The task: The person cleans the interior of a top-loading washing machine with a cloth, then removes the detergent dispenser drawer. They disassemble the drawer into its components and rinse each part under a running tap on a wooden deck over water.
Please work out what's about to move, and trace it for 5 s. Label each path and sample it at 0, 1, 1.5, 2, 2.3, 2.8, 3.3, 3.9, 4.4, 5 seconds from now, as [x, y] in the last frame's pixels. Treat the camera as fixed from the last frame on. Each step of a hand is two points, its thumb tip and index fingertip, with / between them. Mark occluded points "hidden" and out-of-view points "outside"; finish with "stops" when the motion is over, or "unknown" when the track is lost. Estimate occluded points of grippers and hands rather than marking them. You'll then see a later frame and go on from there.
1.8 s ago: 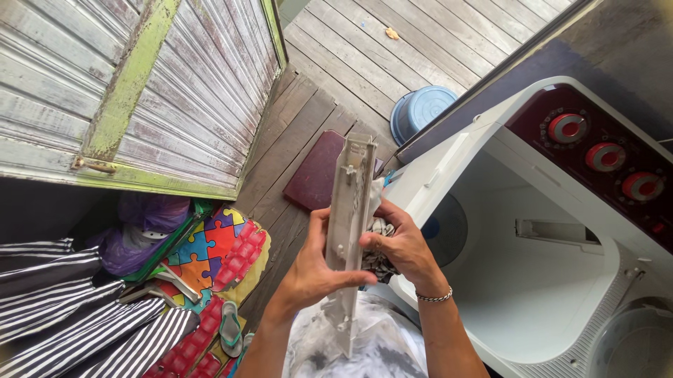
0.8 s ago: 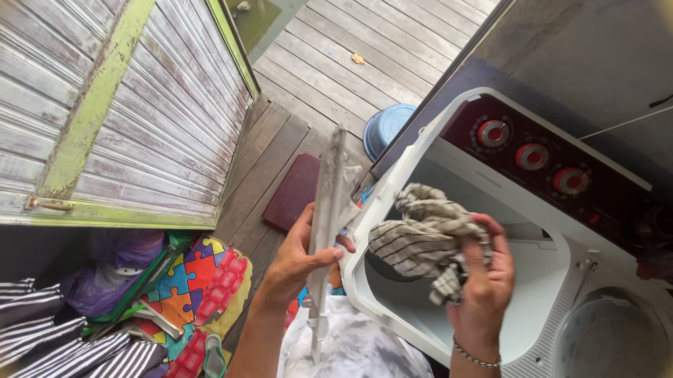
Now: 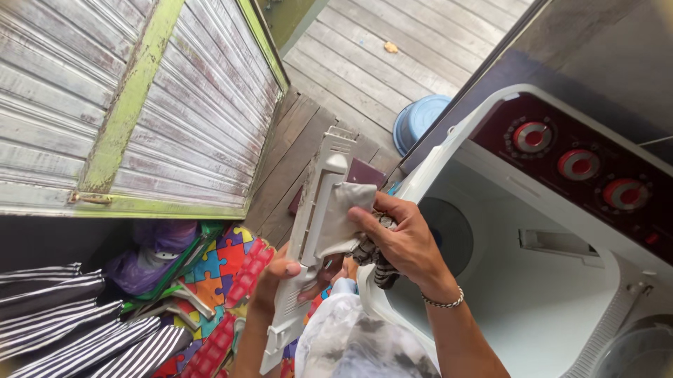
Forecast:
long white plastic filter panel: [308, 242] [337, 236] [381, 209] [362, 232] [355, 217] [369, 214] [370, 210] [376, 222] [402, 223] [423, 200]
small lint filter with mesh bag: [345, 218] [371, 200] hidden hidden hidden hidden hidden hidden [369, 189] [401, 176]
black and white checked cloth: [376, 252] [380, 251] [401, 256] [398, 252] [400, 264] [421, 225] [412, 234] [411, 265] [390, 266] [434, 258]
left hand: [293, 266]/[337, 241] [358, 275]/[343, 206] [378, 272]/[353, 190] [392, 290]/[345, 194] [383, 268]/[337, 185] [374, 243]/[365, 199] [358, 222]/[366, 205] [350, 205]/[367, 205] [374, 219]/[361, 189] [398, 214]/[402, 193]
right hand: [355, 211]/[342, 205] [357, 215]/[350, 207] [399, 219]/[382, 214] [391, 201]/[381, 189] [372, 246]/[373, 219] [376, 248]/[379, 226] [369, 253]/[376, 233] [376, 258]/[381, 236] [417, 256]/[422, 239] [415, 243]/[431, 226]

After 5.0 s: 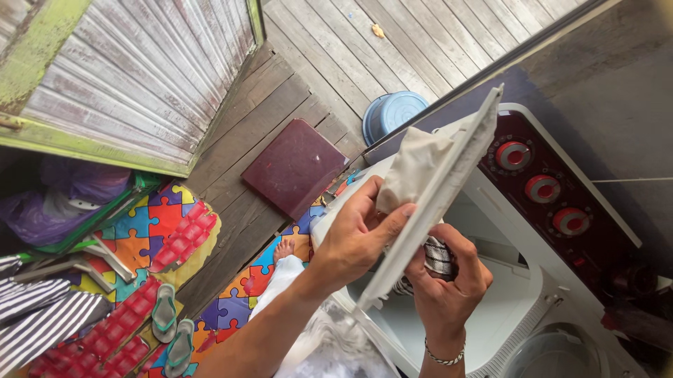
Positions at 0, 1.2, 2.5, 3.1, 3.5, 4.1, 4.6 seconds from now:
long white plastic filter panel: [433, 200] [399, 203] [460, 219] [459, 238] [455, 243] [422, 235] [427, 220]
small lint filter with mesh bag: [415, 170] hidden [381, 170] [369, 182] [376, 199] [391, 200] [390, 206]
black and white checked cloth: [431, 260] [441, 224] [417, 246] [421, 258] [417, 260] [438, 254] [439, 246]
dark gray clump of lint: hidden hidden [386, 145] [373, 157] [377, 176] [385, 182] [375, 188]
left hand: [410, 210]/[412, 189] [376, 199]/[395, 186] [362, 191]/[388, 181] [350, 204]/[373, 163] [361, 223]/[379, 154] [393, 228]/[378, 159] [364, 191]/[364, 166]
right hand: [413, 241]/[435, 227] [404, 228]/[418, 205] [462, 237]/[476, 206] [463, 255]/[479, 227] [459, 261]/[478, 232] [404, 244]/[410, 232] [411, 227]/[416, 225]

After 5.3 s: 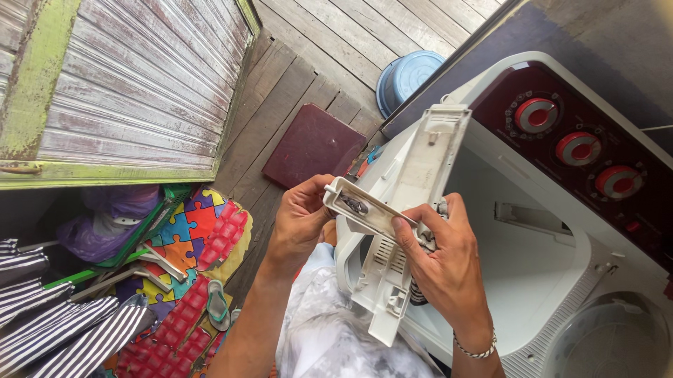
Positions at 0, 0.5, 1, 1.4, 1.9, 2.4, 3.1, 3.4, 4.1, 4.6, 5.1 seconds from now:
long white plastic filter panel: [414, 210] [429, 194] [433, 189] [432, 194] [406, 218] [406, 208] [420, 205] [429, 205] [460, 224] [471, 214] [466, 210]
small lint filter with mesh bag: [370, 211] [374, 197] [374, 195] [377, 199] [370, 212] [364, 213] [381, 203] [392, 199] [428, 211] [440, 207] [428, 207]
black and white checked cloth: [429, 236] [433, 218] [433, 218] [436, 218] [424, 234] [415, 231] [434, 226] [442, 226] [470, 245] [482, 242] [472, 238]
dark gray clump of lint: [355, 205] [357, 190] [358, 191] [358, 195] [347, 202] [342, 203] [308, 185] [320, 179] [334, 151] [336, 96] hidden
left hand: [338, 203]/[345, 187] [338, 198]/[344, 175] [370, 206]/[348, 174] [355, 197]/[353, 187] [343, 187]/[336, 178] [336, 184]/[332, 181] [285, 170]/[305, 159] [304, 174]/[319, 156] [330, 154]/[342, 149] [319, 79]/[339, 81] [359, 102]/[360, 129]
right hand: [395, 221]/[401, 220] [397, 208]/[408, 210] [394, 213]/[407, 212] [398, 214]/[410, 212] [388, 221]/[396, 225] [383, 220]/[395, 221] [402, 213]/[408, 212] [413, 211]/[418, 211] [451, 228]/[454, 231] [460, 223]/[462, 227] [450, 223]/[455, 231]

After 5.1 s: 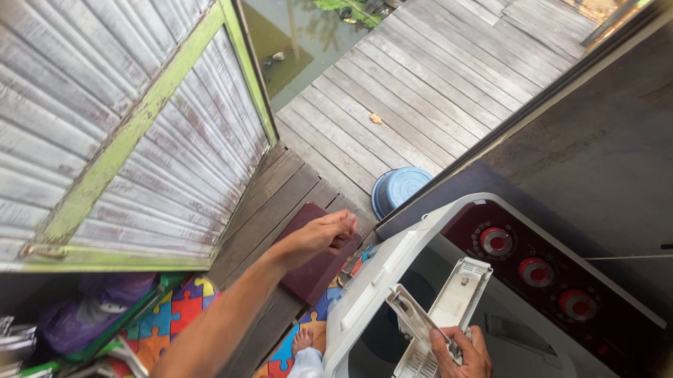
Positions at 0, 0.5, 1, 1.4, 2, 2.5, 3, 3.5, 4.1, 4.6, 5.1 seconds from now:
long white plastic filter panel: [447, 320] [439, 319] [457, 286] [441, 325] [436, 322] [442, 323] [441, 308] [423, 316] outside outside outside
small lint filter with mesh bag: [412, 315] [406, 318] [408, 319] [410, 320] [410, 319] [410, 320] [399, 328] [389, 301] [390, 320] [375, 337] outside
black and white checked cloth: [454, 350] [446, 345] [450, 347] [454, 350] [452, 348] [453, 349] [443, 353] [427, 342] outside outside outside
left hand: [351, 225]/[352, 244] [341, 279]/[375, 281] [364, 276]/[387, 260] [360, 240]/[364, 201] [355, 239]/[357, 200] [370, 266]/[357, 281] [332, 88]/[322, 5] [340, 277]/[366, 268] [377, 307]/[385, 289] [357, 328]/[363, 323] outside
right hand: [432, 333]/[439, 342] [425, 330]/[431, 335] [425, 329]/[431, 334] [430, 331]/[433, 339] [430, 331]/[431, 340] [431, 336]/[434, 341] [417, 335]/[424, 342] [412, 325]/[417, 326] outside/[497, 375] outside outside

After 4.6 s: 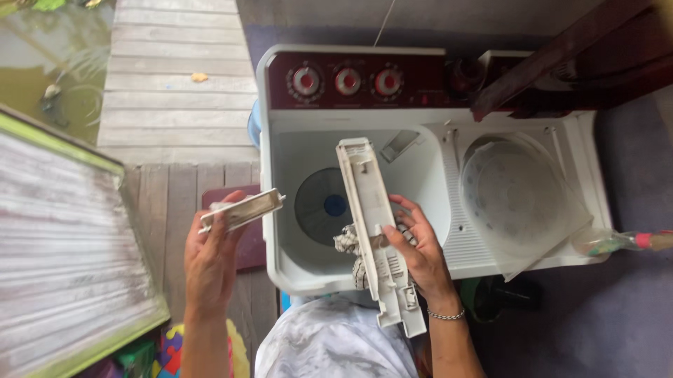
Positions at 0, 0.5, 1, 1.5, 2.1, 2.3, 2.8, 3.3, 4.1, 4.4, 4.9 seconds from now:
long white plastic filter panel: [379, 236] [362, 252] [457, 249] [426, 222] [258, 253] [230, 255] [255, 239] [298, 219] [232, 255] [236, 234] [311, 196]
small lint filter with mesh bag: [242, 211] [293, 252] [332, 240] [384, 230] [228, 272] [199, 267] [226, 235] [267, 230] [201, 252] [214, 238] [286, 198]
black and white checked cloth: [355, 252] [331, 262] [477, 246] [443, 220] [328, 225] [283, 235] [260, 184] [326, 155] [364, 210] [514, 216] [513, 205]
left hand: [218, 216]/[225, 210] [294, 236]/[292, 226] [329, 222]/[340, 225] [385, 214]/[387, 202] [229, 257]/[237, 234] [201, 253]/[211, 226] [242, 232]/[235, 204] [277, 213]/[266, 182] [184, 252]/[217, 213] [221, 230]/[227, 206] [300, 188]/[306, 171]
right hand: [386, 231]/[388, 199] [374, 250]/[381, 217] [465, 250]/[470, 223] [437, 220]/[432, 198] [336, 211]/[341, 184] [263, 258]/[258, 198] [254, 194]/[244, 174] [354, 130]/[333, 116] [392, 155]/[377, 171] [550, 186]/[535, 180] [616, 242]/outside

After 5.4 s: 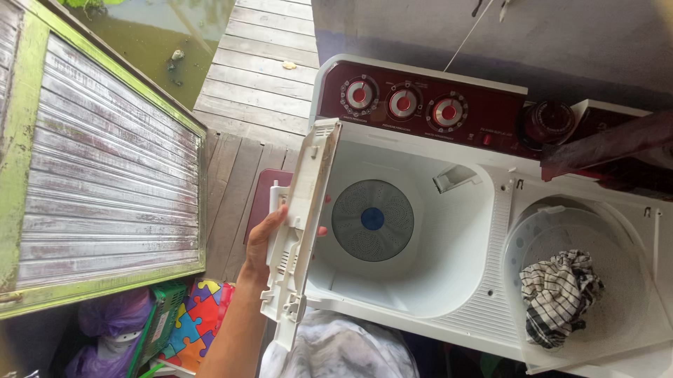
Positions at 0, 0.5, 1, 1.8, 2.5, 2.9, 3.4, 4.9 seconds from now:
long white plastic filter panel: [302, 226] [262, 251] [226, 254] [263, 222] [366, 223] [372, 229] [370, 243] [323, 258]
small lint filter with mesh bag: [277, 215] [235, 243] [196, 262] [236, 227] [342, 229] [347, 228] [342, 246] [293, 256]
black and white checked cloth: [557, 296] [557, 296] [557, 296] [557, 296] [557, 296] [557, 296] [556, 291] [393, 235]
clear spray bottle with pink nozzle: [577, 343] [409, 286] [249, 267] outside outside outside outside hidden
left hand: [281, 207]/[316, 192] [239, 229]/[263, 201] [206, 246]/[212, 219] [252, 215]/[257, 188] [363, 221]/[357, 192] [367, 224]/[362, 197] [364, 230]/[359, 204] [302, 244]/[312, 213]
right hand: [627, 323]/[668, 356] [401, 270]/[402, 277] [237, 259]/[256, 256] outside outside outside [544, 287]/[587, 277] [394, 216]/[400, 200]

